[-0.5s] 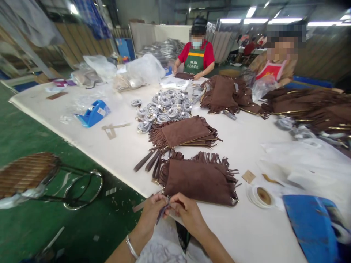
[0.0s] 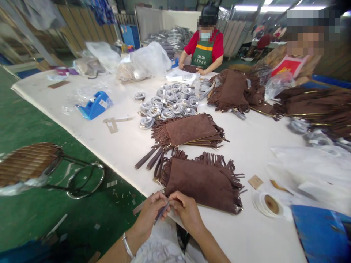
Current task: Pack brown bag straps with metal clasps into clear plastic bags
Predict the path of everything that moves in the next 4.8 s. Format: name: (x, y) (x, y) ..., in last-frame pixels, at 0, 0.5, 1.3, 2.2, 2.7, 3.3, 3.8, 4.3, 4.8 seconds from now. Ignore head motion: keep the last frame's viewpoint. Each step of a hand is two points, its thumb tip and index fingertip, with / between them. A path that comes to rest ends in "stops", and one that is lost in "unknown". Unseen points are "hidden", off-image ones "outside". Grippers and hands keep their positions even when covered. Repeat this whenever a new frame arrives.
brown wrist strap with metal clasp: (162, 211) (163, 213) (166, 211) (169, 208) (170, 213) (169, 222) (170, 223) (171, 226) (169, 229)
left hand: (167, 201)/(167, 203) (171, 203)/(170, 206) (171, 202)/(170, 206) (171, 203)/(170, 206) (170, 206)/(171, 211) (170, 209)/(169, 210) (172, 209)/(171, 218) (173, 209)/(172, 212) (171, 212)/(172, 215)
right hand: (175, 203)/(170, 205) (176, 203)/(174, 197) (180, 207)/(177, 202) (174, 206)/(171, 211) (173, 203)/(173, 213) (175, 206)/(173, 214) (175, 208)/(172, 217) (176, 208)/(172, 215) (175, 210)/(175, 217)

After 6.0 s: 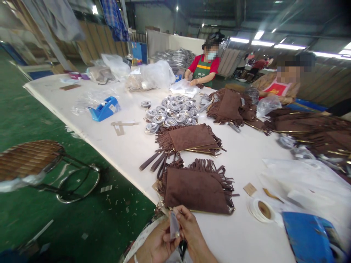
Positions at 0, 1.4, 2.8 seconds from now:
brown wrist strap with metal clasp: (174, 225) (172, 233) (175, 234)
right hand: (176, 210)/(175, 216) (166, 245)/(164, 246) (178, 249)/(177, 261)

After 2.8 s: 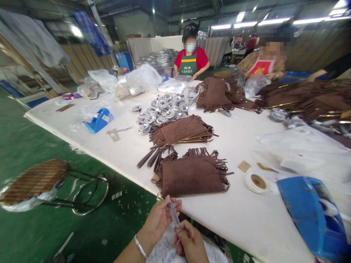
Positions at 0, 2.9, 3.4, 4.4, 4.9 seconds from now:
brown wrist strap with metal clasp: (173, 215) (171, 211) (166, 214) (164, 212) (167, 211)
left hand: (170, 196)/(174, 200) (174, 204)/(174, 201) (166, 203)/(168, 205) stops

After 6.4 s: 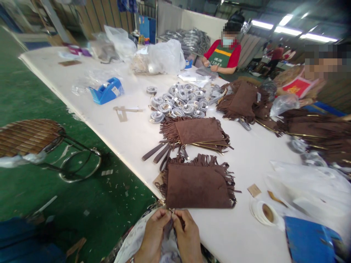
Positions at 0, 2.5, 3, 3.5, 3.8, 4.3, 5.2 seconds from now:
brown wrist strap with metal clasp: (170, 224) hidden hidden (171, 237) (171, 236) (172, 236) (176, 236)

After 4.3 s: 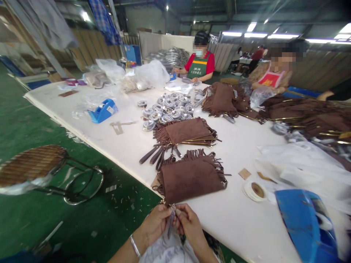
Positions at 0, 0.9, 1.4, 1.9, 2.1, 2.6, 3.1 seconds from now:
brown wrist strap with metal clasp: (171, 221) (175, 219) (176, 223) (177, 221) (178, 222) (177, 219) (175, 221)
left hand: (175, 208)/(178, 215) (176, 207)/(177, 209) (173, 208)/(177, 211) (173, 209)/(175, 212) (175, 211)/(173, 214) (175, 210)/(176, 210) (177, 207)/(182, 208)
right hand: (177, 209)/(176, 212) (176, 216)/(174, 217) (177, 213)/(173, 223) (178, 214)/(173, 219) (177, 214)/(173, 220) (178, 217)/(173, 224) (176, 213)/(172, 221)

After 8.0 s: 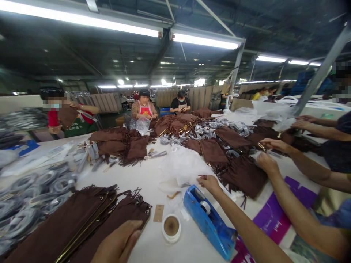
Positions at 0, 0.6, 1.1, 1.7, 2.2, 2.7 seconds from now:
small translucent plastic bag: hidden (192, 178) (192, 178) (197, 179) (197, 192) (186, 254)
left hand: (139, 234)/(144, 227) (192, 182)/(191, 178) (191, 177)/(187, 180) (191, 180)/(193, 174) (186, 179)/(189, 176) (184, 254)/(186, 245)
right hand: (197, 179)/(198, 180) (198, 176)/(196, 176) (194, 179)/(197, 180) (204, 179)/(202, 182) (203, 191)/(203, 195) (195, 234)/(194, 239)

